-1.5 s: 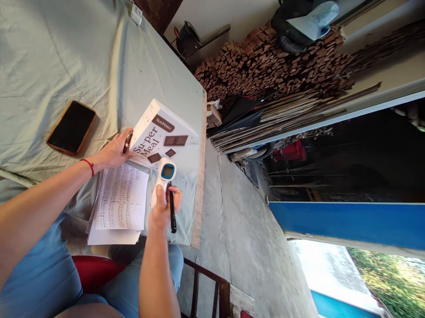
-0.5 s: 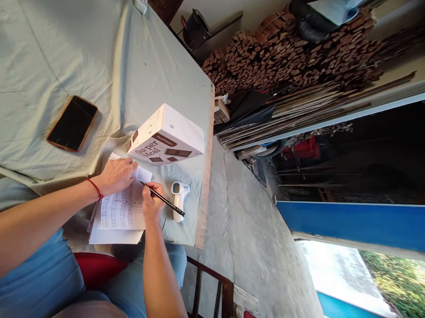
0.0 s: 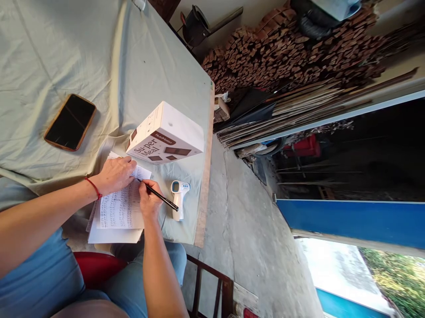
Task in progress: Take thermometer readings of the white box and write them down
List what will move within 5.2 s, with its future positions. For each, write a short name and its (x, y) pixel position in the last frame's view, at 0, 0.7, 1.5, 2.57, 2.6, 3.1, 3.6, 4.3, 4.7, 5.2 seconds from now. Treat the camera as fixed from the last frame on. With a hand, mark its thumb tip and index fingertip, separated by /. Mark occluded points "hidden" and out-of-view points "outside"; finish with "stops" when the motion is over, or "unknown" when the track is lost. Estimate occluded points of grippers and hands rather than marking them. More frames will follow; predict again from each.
white infrared thermometer: (179, 197) (179, 197) (179, 197) (179, 197) (179, 197) (179, 194) (181, 185) (163, 171) (160, 171) (178, 183)
black pen: (159, 195) (160, 196) (159, 196) (161, 196) (161, 196) (182, 210) (197, 220) (176, 200) (173, 199) (185, 219)
left hand: (131, 177)/(129, 170) (131, 176)/(129, 170) (131, 176)/(129, 170) (131, 176)/(130, 171) (131, 176)/(129, 171) (132, 157)/(138, 131) (139, 142)/(136, 142) (140, 146)/(136, 144) (139, 147)/(137, 141) (136, 150)/(137, 126)
right hand: (143, 183)/(141, 183) (144, 183)/(141, 183) (145, 183)/(143, 184) (147, 183)/(145, 184) (147, 183)/(145, 185) (178, 197)/(184, 200) (181, 194)/(184, 196) (162, 175)/(166, 180) (160, 176)/(165, 179) (172, 191)/(180, 194)

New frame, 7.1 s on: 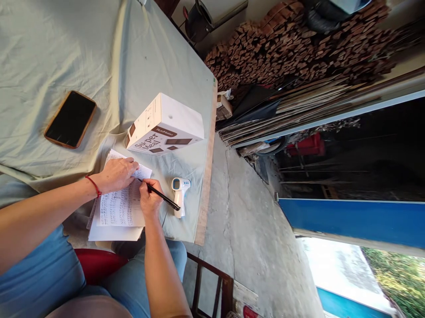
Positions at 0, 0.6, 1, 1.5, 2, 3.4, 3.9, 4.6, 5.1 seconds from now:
white infrared thermometer: (180, 193) (180, 193) (180, 193) (180, 193) (180, 193) (180, 193) (180, 190) (159, 164) (160, 166)
black pen: (161, 194) (162, 194) (161, 195) (162, 195) (164, 195) hidden (180, 210) (170, 198) (167, 201)
left hand: (131, 176)/(131, 172) (131, 176)/(132, 172) (131, 176)/(132, 172) (131, 176)/(132, 172) (131, 176)/(132, 171) (130, 174)/(132, 168) (133, 150)/(130, 123) (137, 136)/(133, 137) (138, 137)/(133, 138)

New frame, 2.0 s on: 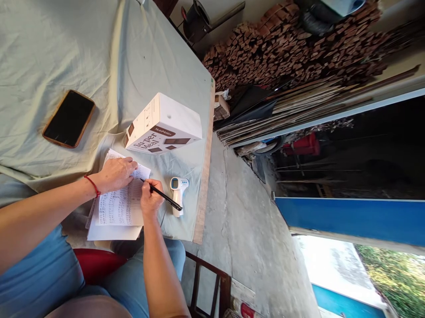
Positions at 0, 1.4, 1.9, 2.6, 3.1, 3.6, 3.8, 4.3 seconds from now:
white infrared thermometer: (178, 193) (178, 193) (179, 189) (158, 164) (159, 166) (160, 168) (161, 170) (178, 186)
black pen: (163, 194) hidden (179, 209) (169, 197) (166, 201) (163, 203) (165, 206) (176, 207)
left hand: (130, 176)/(131, 171) (129, 173)/(131, 168) (132, 150)/(129, 122) (136, 135)/(132, 137) (137, 137)/(132, 138) (136, 142)/(137, 129) (136, 142)/(136, 126) (133, 152)/(133, 126)

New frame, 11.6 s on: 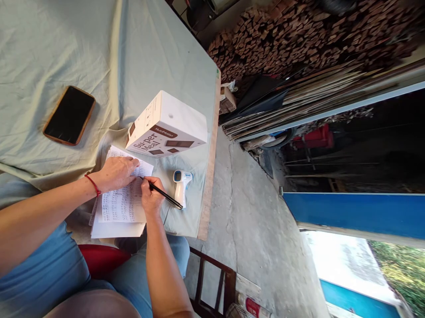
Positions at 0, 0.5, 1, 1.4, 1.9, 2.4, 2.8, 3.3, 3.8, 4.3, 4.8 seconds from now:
white infrared thermometer: (181, 186) (181, 186) (181, 186) (181, 186) (181, 186) (181, 186) (181, 186) (181, 184) (189, 180) (162, 165) (161, 165)
black pen: (163, 193) (163, 193) (164, 193) (164, 193) (163, 193) (166, 194) (165, 194) (186, 205) (197, 213) (174, 198) (172, 198)
left hand: (133, 176)/(133, 170) (132, 176)/(133, 169) (132, 175)/(132, 169) (132, 176)/(133, 168) (132, 176)/(133, 169) (132, 176)/(134, 168) (131, 176)/(133, 169) (131, 151)/(136, 124) (135, 131)/(132, 137) (136, 136)/(137, 132) (136, 138)/(141, 128)
right hand: (145, 180)/(142, 181) (146, 180)/(143, 182) (146, 180)/(143, 182) (147, 180)/(143, 182) (147, 180)/(144, 180) (150, 180)/(146, 182) (149, 180)/(146, 182) (180, 190)/(187, 193) (182, 187)/(186, 189) (160, 172)/(165, 177) (158, 172)/(163, 179)

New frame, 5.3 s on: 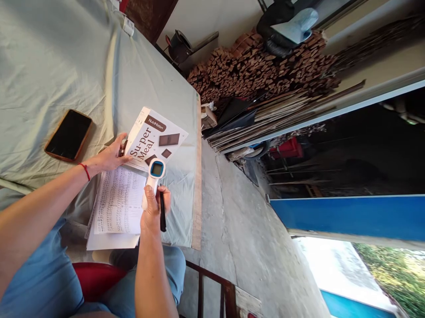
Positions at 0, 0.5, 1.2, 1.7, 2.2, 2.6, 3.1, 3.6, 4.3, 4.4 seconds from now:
white infrared thermometer: (154, 178) (172, 194) (172, 198) stops
black pen: (163, 211) (172, 215) (159, 210) (156, 207) (155, 208) (156, 208) (156, 208) stops
left hand: (131, 158)/(132, 138) (128, 161)/(131, 142) (128, 188)/(129, 184) stops
right hand: (149, 187)/(156, 192) (167, 199)/(174, 203) (143, 194)/(140, 195) (139, 193)/(136, 194) (139, 194)/(136, 195) (140, 193)/(137, 195) (140, 194)/(137, 195) stops

